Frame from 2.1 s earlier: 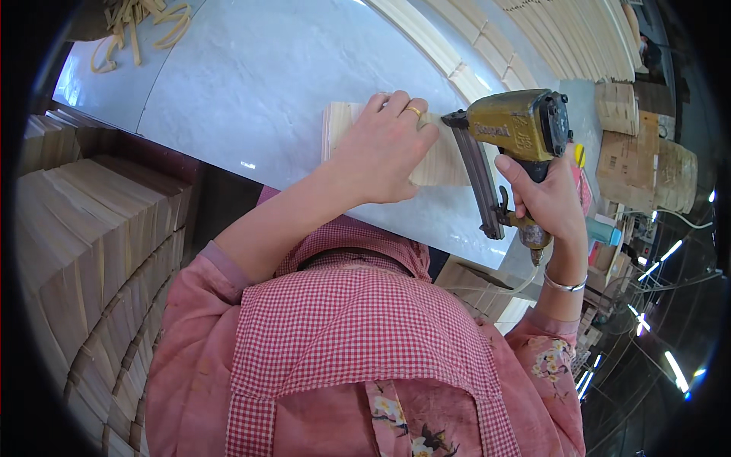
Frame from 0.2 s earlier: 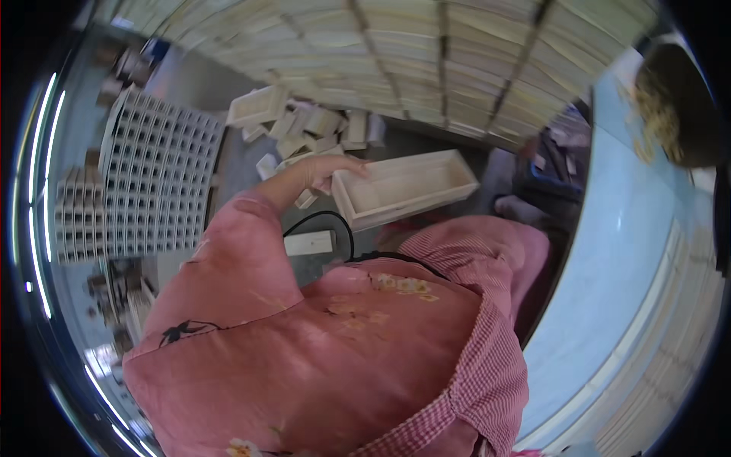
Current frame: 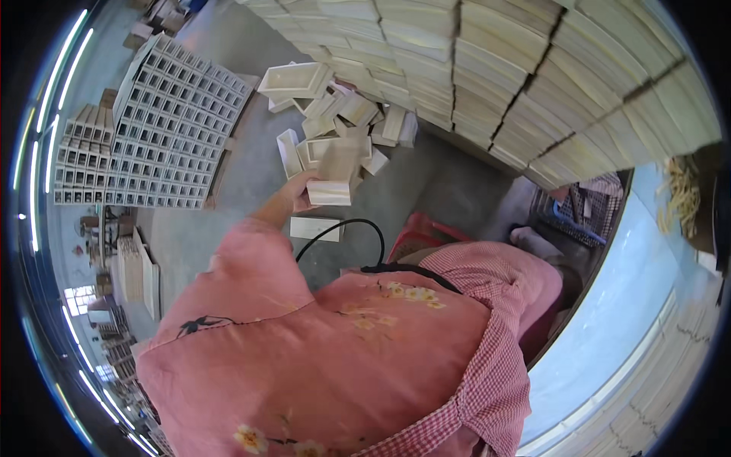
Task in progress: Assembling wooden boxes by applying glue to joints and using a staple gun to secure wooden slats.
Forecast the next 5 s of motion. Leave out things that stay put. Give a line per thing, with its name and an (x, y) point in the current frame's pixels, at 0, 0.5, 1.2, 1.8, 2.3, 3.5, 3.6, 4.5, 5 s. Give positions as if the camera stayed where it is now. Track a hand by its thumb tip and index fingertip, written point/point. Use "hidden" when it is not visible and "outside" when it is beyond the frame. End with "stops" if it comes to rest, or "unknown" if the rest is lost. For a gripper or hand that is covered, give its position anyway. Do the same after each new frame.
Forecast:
wooden box with base: (335, 171) (342, 150) hidden hidden hidden hidden hidden hidden hidden
notched wooden slat that folds into a frame: hidden hidden (590, 386) (581, 386) (582, 366) (559, 377) (558, 378) (560, 385) (563, 393)
left hand: (324, 175)/(330, 179) (343, 191)/(345, 196) (404, 191)/(409, 181) (662, 299)/(664, 312) (646, 264)/(647, 261) (596, 346)/(606, 336) (596, 347)/(606, 337) (573, 343)/(606, 341) (565, 342)/(601, 345)
right hand: outside (549, 441)/(560, 445) (510, 445)/(519, 448) outside (487, 451)/(494, 453) (543, 394)/(546, 400) (543, 395)/(546, 400) (569, 357)/(590, 349) (599, 348)/(615, 338)

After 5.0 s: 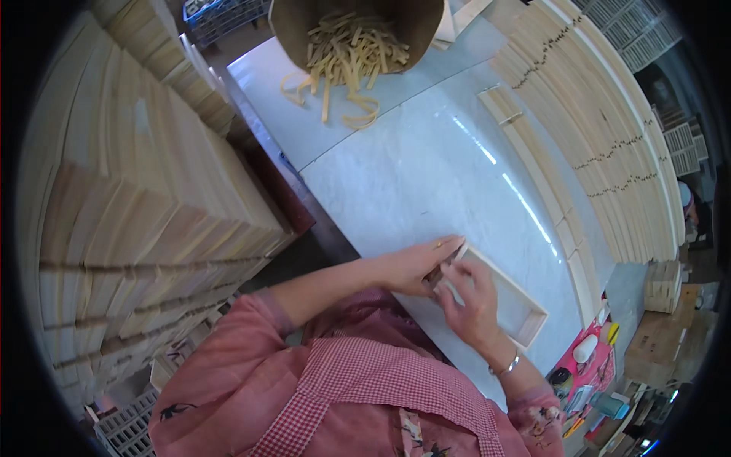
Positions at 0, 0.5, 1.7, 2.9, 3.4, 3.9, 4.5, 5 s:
notched wooden slat that folds into a frame: (495, 297) (462, 288) (490, 307) (485, 303) (475, 296) (479, 301) (503, 309) (503, 309)
tan rubber band: (362, 112) (370, 114) (486, 290) hidden hidden hidden hidden hidden
white glue bottle with red nozzle: (586, 348) (586, 348) (586, 348) (586, 348) (586, 348) (586, 348) (587, 338) (569, 347)
left hand: (433, 290)/(462, 243) (428, 297)/(460, 247) (424, 287)/(457, 240) (416, 289)/(453, 240) (411, 298)/(437, 266) (412, 281)/(422, 264) (414, 255)/(419, 241) (423, 268)/(427, 247)
right hand: (446, 274)/(441, 256) (386, 120)/(387, 118) (438, 306)/(445, 302) (530, 332)/(546, 315) (504, 310)/(524, 295) (511, 308)/(534, 294) (583, 337)/(586, 347) (567, 351)/(576, 353)

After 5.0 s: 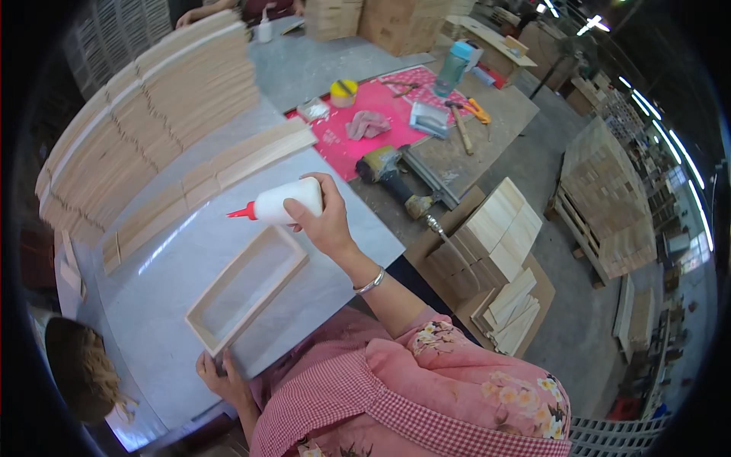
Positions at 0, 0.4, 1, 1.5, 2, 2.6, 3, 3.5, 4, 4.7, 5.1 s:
white glue bottle with red nozzle: (286, 202) (256, 293) (241, 306) (221, 282) (267, 244) (326, 203) (344, 207) (344, 247) (260, 322) (336, 262) (370, 234)
left hand: (226, 354)/(210, 347) (238, 345)/(219, 338) (238, 343)/(219, 337) (240, 344)/(221, 338) (238, 347)/(218, 339) (235, 349)/(216, 341) stops
right hand: (294, 200)/(309, 177) (257, 294)/(253, 259) (247, 313)/(232, 277) (224, 289)/(216, 253) (267, 249)/(269, 215) (327, 205)/(336, 178) (347, 210)/(356, 182) (346, 253)/(351, 222) (263, 329)/(256, 293) (338, 266)/(345, 235) (371, 238)/(382, 212)

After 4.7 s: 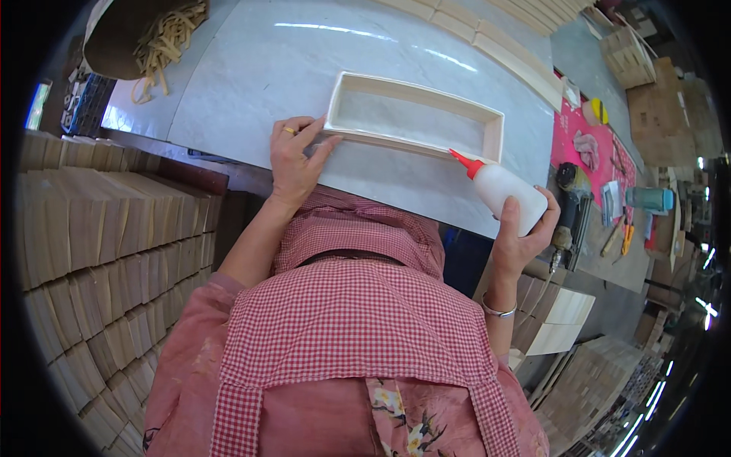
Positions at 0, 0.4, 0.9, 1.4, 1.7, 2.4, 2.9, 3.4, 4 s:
white glue bottle with red nozzle: (506, 194) (540, 210) (588, 151) (578, 129) stops
flat rectangular wooden panel: hidden hidden (556, 308) (556, 308) (557, 302) (581, 322) (398, 142) (402, 112) (418, 113)
left hand: (334, 140)/(328, 118) (332, 139)/(325, 116) (316, 148)/(310, 128) (293, 132)/(287, 118) (297, 132)/(290, 117) (304, 127)/(297, 103) (292, 109)/(330, 98) (301, 106)/(317, 86) (324, 134)/(319, 122)
right hand: (509, 200)/(536, 189) (542, 214)/(562, 209) (581, 151)/(593, 162) (594, 194)/(600, 208) (572, 293)/(566, 316) (596, 327)/(594, 329) (451, 192)/(449, 170) (481, 173)/(482, 119) (487, 158)/(487, 106)

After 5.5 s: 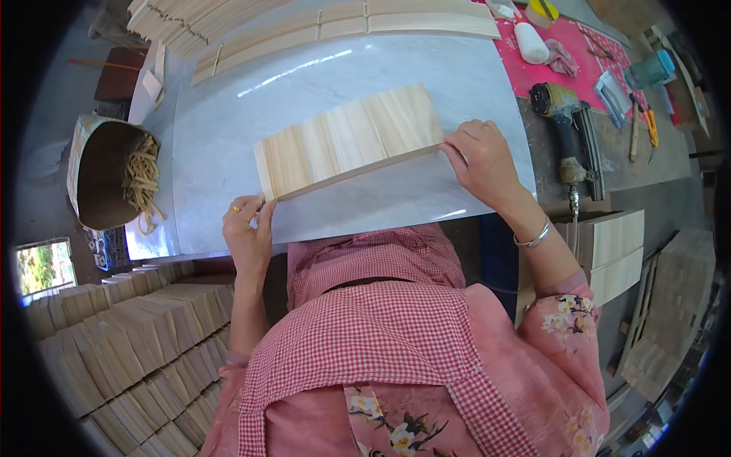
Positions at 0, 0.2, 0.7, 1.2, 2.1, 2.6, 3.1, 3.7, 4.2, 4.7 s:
yellow pneumatic staple gun: (567, 128) (567, 128) (567, 128) (567, 128) (567, 128) (567, 128) (567, 128) (567, 128) (561, 113) (574, 111)
left hand: (271, 203)/(264, 195) (269, 209)/(263, 201) (267, 201)/(262, 192) (257, 176)/(254, 170) (401, 171)/(392, 133) (404, 160)/(394, 131) (407, 157)/(394, 129) (411, 158)/(397, 130) (409, 153)/(394, 131) (426, 142)/(410, 117)
right hand: (450, 143)/(451, 142) (447, 146)/(452, 150) (450, 135)/(453, 137) (425, 105)/(427, 109) (424, 106)/(426, 103) (420, 112)/(422, 105) (447, 153)/(446, 141) (450, 155)/(447, 150) (559, 135)/(572, 131) (565, 134)/(573, 135)

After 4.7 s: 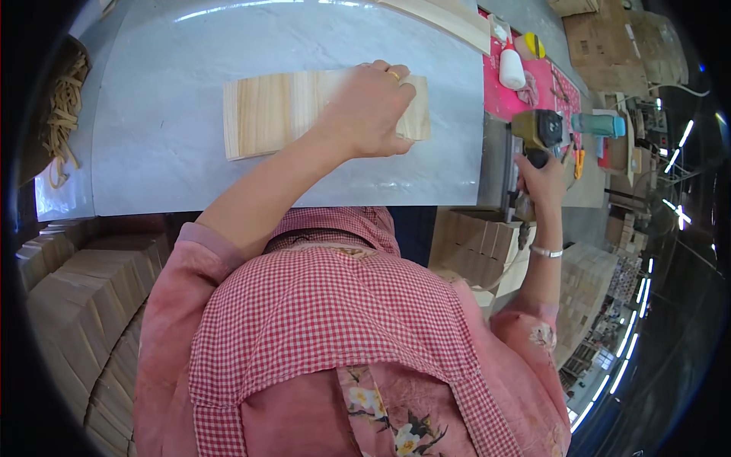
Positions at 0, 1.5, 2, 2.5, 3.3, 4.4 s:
yellow pneumatic staple gun: (533, 144) (496, 136) (495, 101) (497, 91) (481, 154) (404, 156)
flat rectangular wooden panel: (326, 112) (329, 116) (330, 117) (328, 117) (352, 89) (351, 88)
left hand: (405, 130)/(398, 102) (408, 132)/(408, 99) (408, 135)/(406, 101) (406, 141)/(405, 101) (296, 119)/(300, 91) (289, 136)/(283, 100)
right hand: (519, 158)/(523, 159) (479, 155)/(487, 157) (483, 117)/(491, 124) (483, 111)/(492, 118) (470, 168)/(478, 172) (393, 172)/(413, 171)

